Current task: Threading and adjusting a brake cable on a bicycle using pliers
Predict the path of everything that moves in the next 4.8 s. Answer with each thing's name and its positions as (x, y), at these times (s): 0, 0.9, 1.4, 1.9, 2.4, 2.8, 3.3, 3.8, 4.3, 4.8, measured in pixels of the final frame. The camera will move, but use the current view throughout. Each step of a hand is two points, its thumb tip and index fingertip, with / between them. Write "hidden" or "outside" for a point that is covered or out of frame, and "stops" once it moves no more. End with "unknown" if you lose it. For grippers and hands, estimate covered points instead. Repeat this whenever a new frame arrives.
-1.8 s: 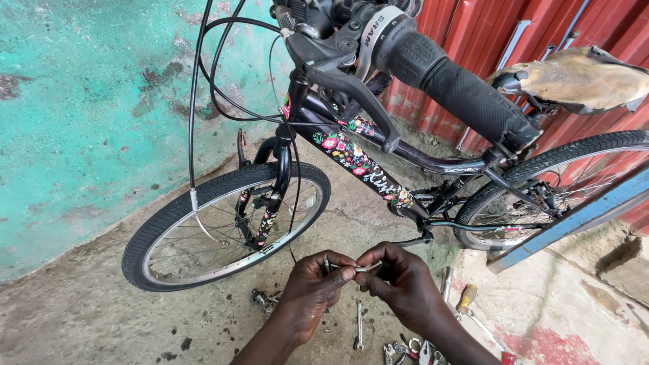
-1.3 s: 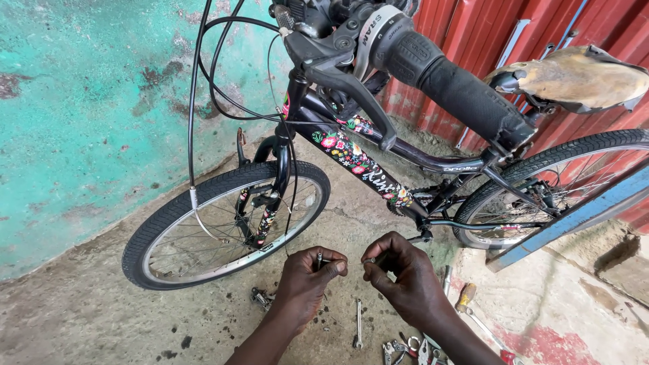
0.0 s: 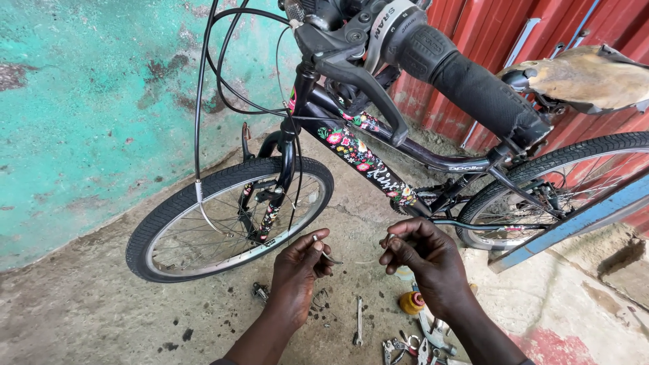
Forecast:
curved silver brake noodle tube: (330, 259) (336, 261) (337, 263) (337, 263) (338, 267) (333, 262) (338, 268) (343, 269) (340, 261) (329, 254)
left hand: (322, 247)/(327, 232) (327, 248)/(330, 232) (327, 248)/(330, 232) (327, 247)/(330, 231) (331, 253)/(334, 235) (326, 248)/(329, 233) (332, 254)/(335, 237) (340, 257)/(340, 243) (355, 268)/(355, 263) (345, 260)/(344, 262)
right hand: (393, 245)/(390, 234) (389, 244)/(386, 237) (388, 245)/(385, 237) (389, 244)/(386, 235) (381, 252)/(382, 246) (375, 270)/(381, 260) (375, 266)/(376, 273) (368, 274)/(369, 277) (365, 273)/(364, 271) (368, 267)/(371, 257)

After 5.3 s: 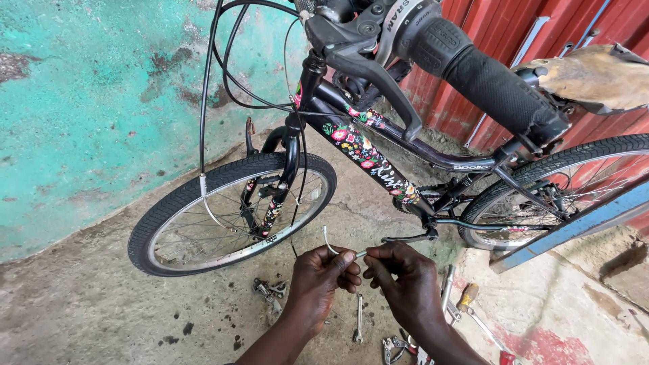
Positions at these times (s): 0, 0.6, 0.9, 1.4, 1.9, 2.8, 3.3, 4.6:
curved silver brake noodle tube: (336, 252) (335, 255) (334, 255) (337, 255) (336, 255) (335, 254) (330, 265) (329, 271)
left hand: (352, 257)/(353, 260) (355, 263)/(354, 254) (350, 261)/(351, 256) (354, 260)/(357, 254) (351, 257)/(357, 253) (347, 255)/(356, 253) (334, 261)/(343, 261) (334, 270)/(342, 269)
right hand: (367, 265)/(368, 260) (369, 261)/(378, 253) (366, 265)/(370, 259) (364, 263)/(371, 249) (367, 260)/(371, 252) (366, 263)/(373, 252) (399, 319)/(402, 317) (384, 322)/(383, 332)

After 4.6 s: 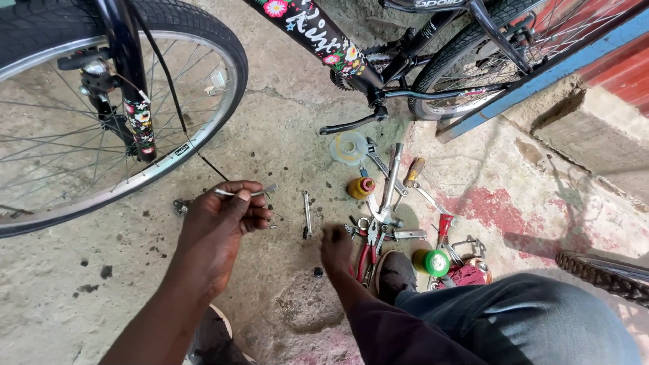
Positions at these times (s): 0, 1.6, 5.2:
curved silver brake noodle tube: (239, 194) (291, 209) hidden
black brake cable housing: (174, 96) (174, 96) (126, 29)
left hand: (246, 191)/(259, 189) (159, 156)/(142, 147) outside
right hand: (327, 227)/(327, 236) (289, 216)/(285, 203) (385, 134)/(379, 129)

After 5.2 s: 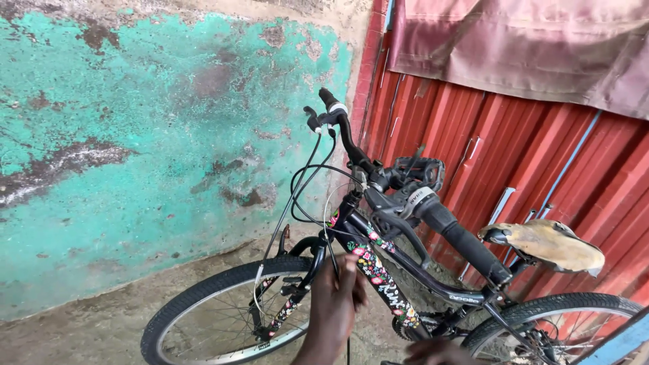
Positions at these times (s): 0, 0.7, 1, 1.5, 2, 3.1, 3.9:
black brake cable housing: (342, 294) (375, 286) (373, 282) (368, 276) (360, 273) (339, 319) outside
thin silver inner brake cable: (327, 208) (339, 172) (336, 165) (335, 164) (330, 163) (333, 218) (285, 231)
left hand: (349, 265)/(359, 262) (362, 181)/(369, 198) (374, 180)/(376, 193) (371, 180)/(372, 197) (366, 178)/(368, 195) (331, 249)/(347, 262) (240, 330)/(260, 353)
right hand: outside/(433, 364) (446, 252)/(473, 240) (445, 250)/(467, 248) (443, 252)/(464, 251) (440, 255)/(461, 251) (441, 288)/(464, 254) outside

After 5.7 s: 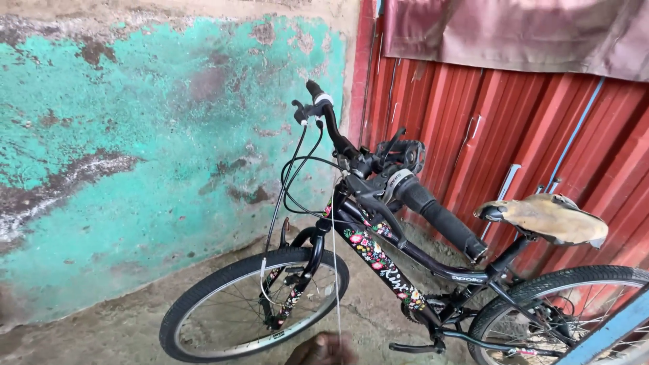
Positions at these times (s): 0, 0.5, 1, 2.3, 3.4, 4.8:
black brake cable housing: hidden hidden hidden outside (356, 259) (339, 226)
thin silver inner brake cable: (335, 259) (275, 232) (275, 234) (290, 217) (321, 182) (321, 174)
left hand: (318, 339)/(345, 340) (216, 279)/(226, 301) (212, 282)/(217, 299) outside (325, 200)/(333, 215) (331, 182)/(332, 186)

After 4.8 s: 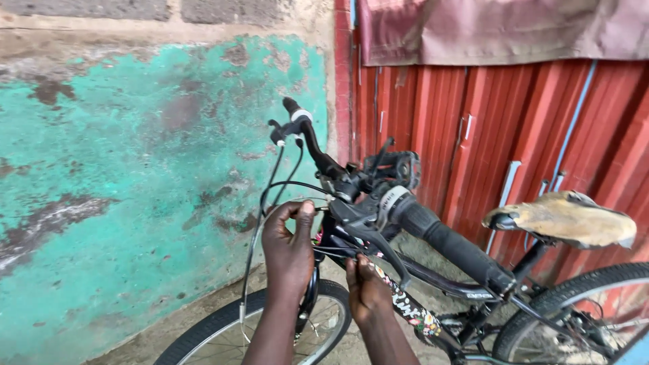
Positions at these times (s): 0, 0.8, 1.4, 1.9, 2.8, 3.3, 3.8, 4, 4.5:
black brake cable housing: (330, 250) (307, 217) (285, 206) (290, 192) (289, 186) (283, 186) (279, 186) stops
thin silver inner brake cable: (299, 200) (281, 204) (281, 203) (312, 193) (320, 196) (265, 196) (253, 205) stops
left hand: (311, 208)/(314, 211) (294, 212)/(302, 225) (305, 209)/(301, 207) (309, 195)/(309, 185) (311, 190)/(321, 187) stops
right hand: (368, 263)/(362, 258) (370, 259)/(364, 256) (366, 260)/(359, 257) (367, 257)/(358, 254) (380, 259)/(369, 257) (367, 259)/(358, 256) (353, 257)/(348, 253) stops

